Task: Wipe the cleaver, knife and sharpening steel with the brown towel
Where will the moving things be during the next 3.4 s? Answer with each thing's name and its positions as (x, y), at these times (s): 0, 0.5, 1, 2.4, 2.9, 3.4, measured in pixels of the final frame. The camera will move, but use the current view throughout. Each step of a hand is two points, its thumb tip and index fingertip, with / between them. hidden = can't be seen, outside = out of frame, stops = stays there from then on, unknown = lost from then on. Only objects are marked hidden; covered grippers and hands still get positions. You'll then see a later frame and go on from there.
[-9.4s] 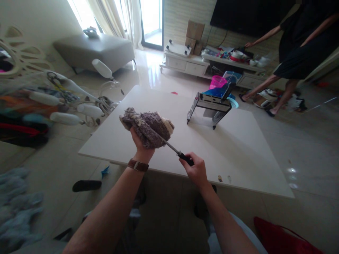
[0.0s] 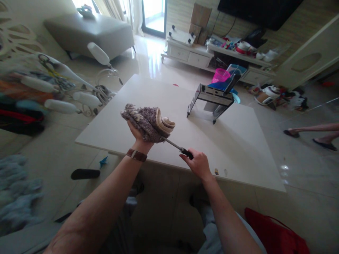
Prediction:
brown fluffy towel: (149, 123) (145, 120) hidden (160, 127) (150, 123) (148, 119)
black-handled sharpening steel: (173, 144) (181, 145) (177, 135) (172, 146) (171, 146) (173, 139)
right hand: (180, 154)/(186, 157) (194, 153)/(201, 160) (184, 149)/(188, 151) (177, 152)/(176, 156) (180, 157)/(182, 159) (184, 155)/(187, 160)

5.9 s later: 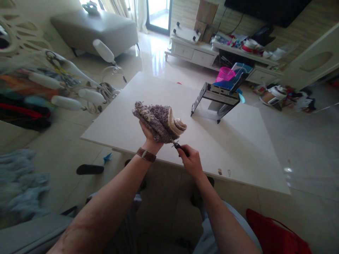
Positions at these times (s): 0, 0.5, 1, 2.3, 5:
brown fluffy towel: (159, 122) (158, 122) (161, 123) (169, 123) (136, 114)
left hand: (142, 116)/(163, 108) (137, 115)/(155, 108) (143, 116)/(160, 108) (152, 114)/(169, 109) (113, 108)/(140, 99)
right hand: (178, 149)/(177, 152) (179, 152)/(180, 158) (178, 152)/(182, 150) (183, 145)/(184, 150) (186, 159)/(190, 159)

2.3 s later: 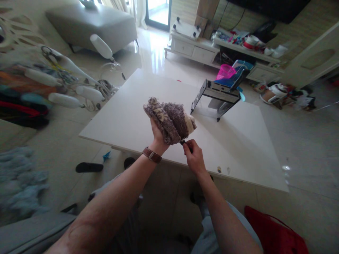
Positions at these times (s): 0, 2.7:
brown fluffy towel: (170, 121) (136, 111)
black-handled sharpening steel: (180, 138) (173, 141)
left hand: (153, 111)/(170, 107) (113, 106)/(141, 97)
right hand: (184, 144)/(185, 148) (187, 157)/(190, 158)

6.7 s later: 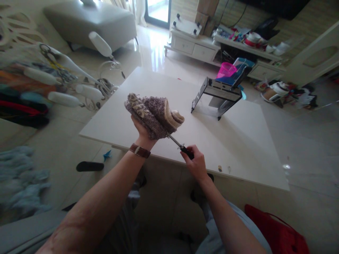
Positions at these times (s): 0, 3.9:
brown fluffy towel: (154, 116) (172, 122)
left hand: (133, 109)/(162, 102) (153, 110)/(172, 104)

